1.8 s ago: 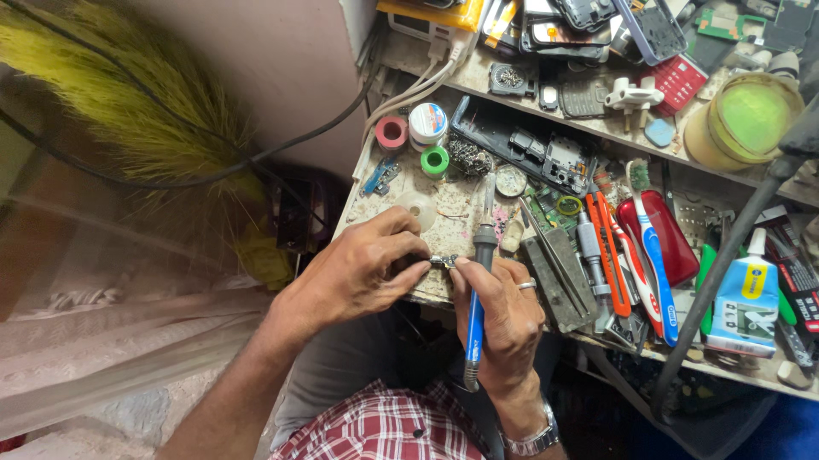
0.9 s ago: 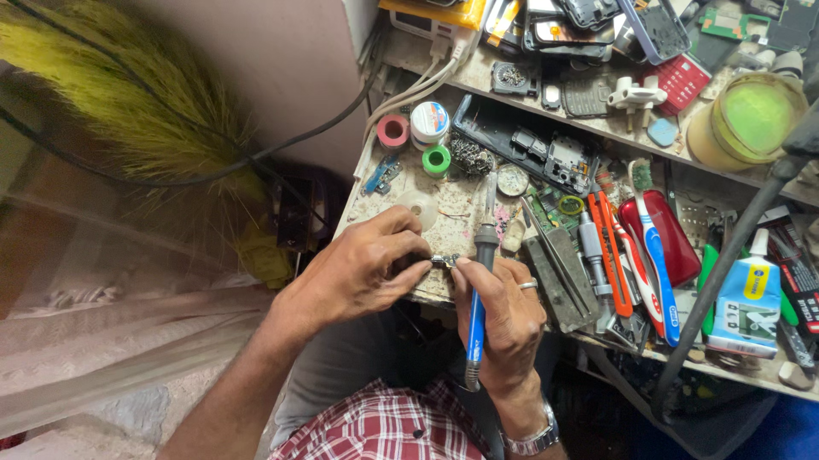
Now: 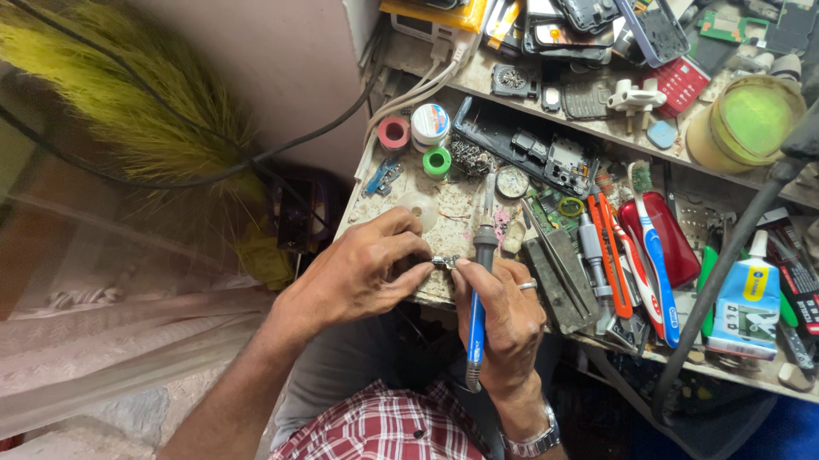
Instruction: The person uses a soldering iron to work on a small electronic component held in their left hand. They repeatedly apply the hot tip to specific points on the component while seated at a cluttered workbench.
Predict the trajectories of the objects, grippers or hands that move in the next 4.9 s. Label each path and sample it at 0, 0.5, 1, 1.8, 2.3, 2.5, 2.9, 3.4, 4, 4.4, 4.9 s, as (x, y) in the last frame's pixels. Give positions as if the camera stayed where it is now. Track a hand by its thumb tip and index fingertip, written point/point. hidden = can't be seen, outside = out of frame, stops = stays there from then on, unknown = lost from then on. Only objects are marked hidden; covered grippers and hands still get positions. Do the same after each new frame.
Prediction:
blue soldering iron: (480, 284) (482, 285) (489, 294) (603, 378) (570, 373) (562, 370) (555, 363) (549, 361) (544, 358) (540, 359) (547, 362)
small circuit board with metal connector: (444, 262) (445, 262) (449, 266) (457, 269) (459, 260) stops
left hand: (428, 273)/(425, 255) (428, 274)/(426, 253) (430, 277)/(429, 258) (423, 276)/(468, 256) (447, 286)/(459, 248) (446, 283)/(458, 249) stops
right hand: (454, 270)/(464, 259) (454, 272)/(466, 260) (459, 275)/(473, 265) (593, 379)/(602, 336) (542, 346)/(549, 330) (533, 340)/(541, 323) (526, 330)/(532, 319) (521, 326)/(526, 314) (515, 323)/(522, 313) (512, 323)/(519, 320) (522, 328)/(524, 317)

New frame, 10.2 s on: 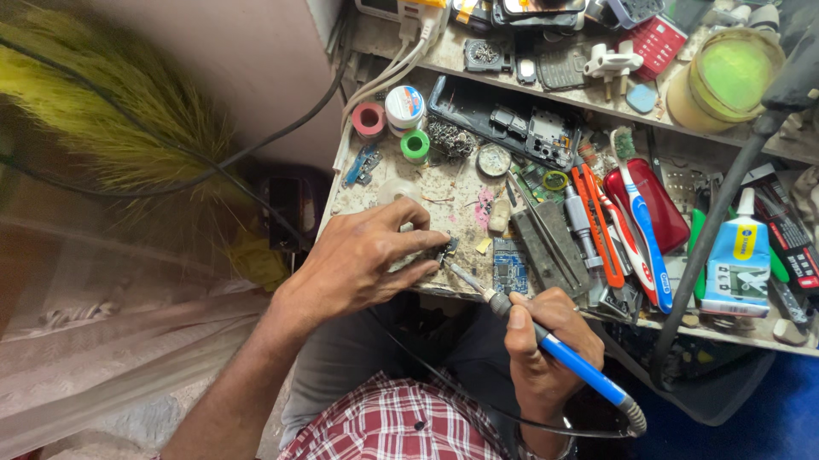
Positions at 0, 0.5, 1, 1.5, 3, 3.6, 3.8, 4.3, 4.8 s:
blue soldering iron: (543, 339) (554, 346) (564, 354) (543, 331) (478, 278) (478, 278) (478, 278) (478, 279) (498, 292)
left hand: (436, 269)/(446, 239) (430, 270)/(443, 243) (433, 273)/(442, 240) (422, 266)/(441, 237) (422, 259)/(422, 240) (424, 259)/(422, 239) (424, 259)/(422, 239) (424, 258)/(420, 241) (430, 265)/(423, 246)
right hand: (512, 304)/(516, 298) (527, 312)/(528, 302) (539, 321)/(541, 309) (504, 308)/(527, 284) (451, 255)/(470, 250) (451, 257)/(469, 251) (450, 256)/(470, 251) (451, 256)/(470, 250) (475, 271)/(490, 263)

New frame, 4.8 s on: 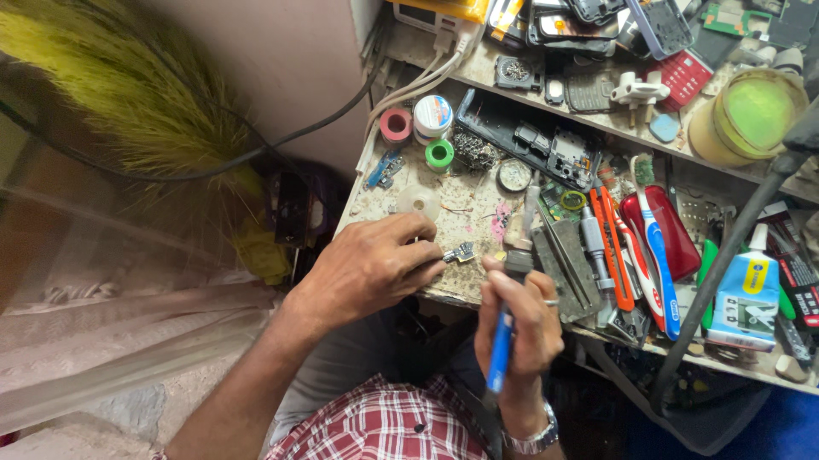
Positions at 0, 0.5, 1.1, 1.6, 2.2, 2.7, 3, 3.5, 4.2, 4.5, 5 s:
blue soldering iron: (508, 304) (557, 360) (547, 351) (541, 352) (534, 353) (541, 354) stops
left hand: (440, 272)/(435, 253) (447, 276)/(444, 253) (449, 274)/(455, 241) stops
right hand: (485, 282)/(503, 275) (526, 331)/(542, 316) (514, 320)/(527, 309) (506, 322)/(521, 308) (501, 321)/(514, 309) (508, 324)/(522, 312) (510, 323)/(528, 308) (512, 320)/(525, 309) stops

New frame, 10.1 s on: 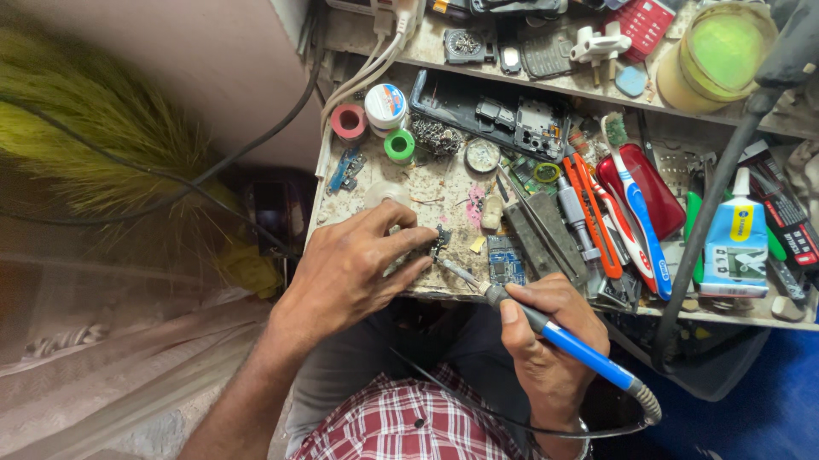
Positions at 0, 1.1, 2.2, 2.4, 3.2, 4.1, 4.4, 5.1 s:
blue soldering iron: (544, 327) (547, 322) (547, 320) (551, 322) (546, 321) (547, 340) (535, 342) (534, 337)
right hand: (503, 301)/(515, 290) (508, 296)/(519, 287) (510, 293)/(518, 285) (513, 293)/(520, 285) (507, 292)/(517, 283) (510, 315)/(521, 294) (496, 322)/(503, 301) (495, 318)/(502, 299)

